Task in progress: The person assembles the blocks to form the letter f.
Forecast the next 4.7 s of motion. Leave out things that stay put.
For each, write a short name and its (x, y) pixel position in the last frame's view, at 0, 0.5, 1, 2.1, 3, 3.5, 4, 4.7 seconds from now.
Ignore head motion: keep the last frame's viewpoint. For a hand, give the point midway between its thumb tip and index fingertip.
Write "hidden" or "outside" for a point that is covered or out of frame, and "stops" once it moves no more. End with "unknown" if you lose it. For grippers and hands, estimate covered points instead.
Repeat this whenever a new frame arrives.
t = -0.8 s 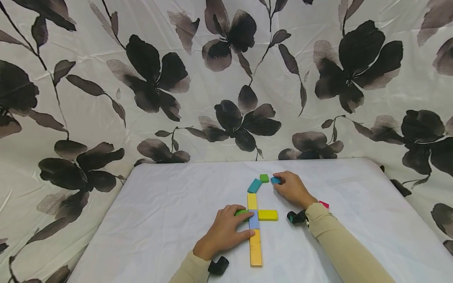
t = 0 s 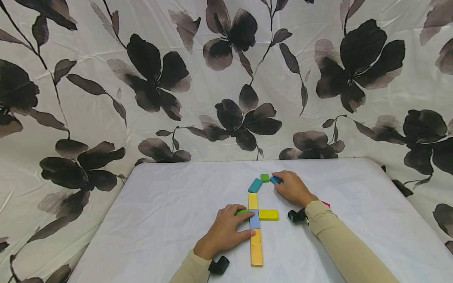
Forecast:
right hand: (266, 179) (267, 178) (267, 177) (267, 179) (267, 178) (269, 178) (281, 180) (297, 185)

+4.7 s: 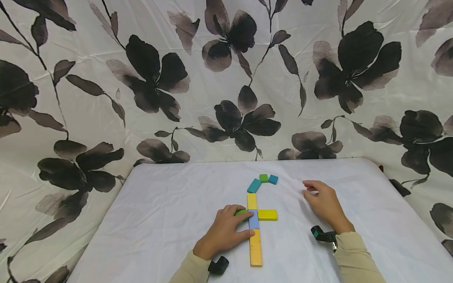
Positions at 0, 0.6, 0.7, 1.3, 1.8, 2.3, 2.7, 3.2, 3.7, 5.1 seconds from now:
small red block: (323, 206) (323, 206) (323, 206) (323, 206) (322, 206) (323, 206) (323, 207) (324, 205) (324, 205) (317, 198)
right hand: (296, 186) (311, 193) (313, 194) (315, 202) (315, 204) (315, 204) (314, 205) (315, 203) (316, 202) (308, 196)

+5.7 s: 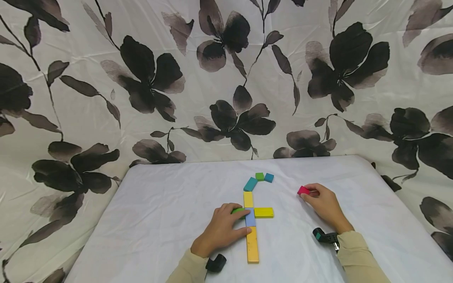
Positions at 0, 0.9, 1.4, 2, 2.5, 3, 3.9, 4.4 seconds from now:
small red block: (304, 191) (292, 183) (288, 181) (285, 179) (282, 179) stops
right hand: (295, 190) (284, 183) (280, 180) (277, 178) (274, 179) (272, 179) stops

